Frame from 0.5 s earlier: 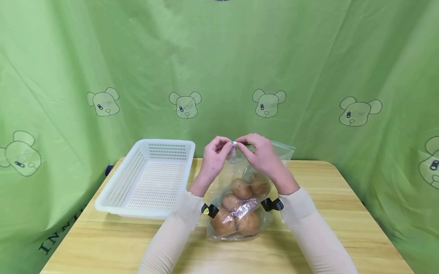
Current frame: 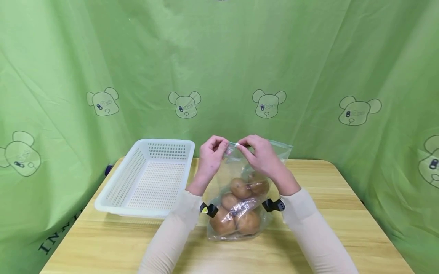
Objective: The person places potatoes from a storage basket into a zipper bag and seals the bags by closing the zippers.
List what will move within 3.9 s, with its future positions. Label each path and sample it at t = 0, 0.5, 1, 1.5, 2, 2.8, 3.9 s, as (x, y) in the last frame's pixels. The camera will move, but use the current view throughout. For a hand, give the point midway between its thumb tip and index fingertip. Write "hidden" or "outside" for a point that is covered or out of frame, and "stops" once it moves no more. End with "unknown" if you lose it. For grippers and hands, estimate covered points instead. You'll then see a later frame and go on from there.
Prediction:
left hand: (239, 142) (237, 142) (230, 140) (224, 139) (220, 139) (219, 136) (215, 140)
right hand: (247, 146) (248, 147) (257, 147) (270, 147) (284, 149) (298, 149) (281, 143)

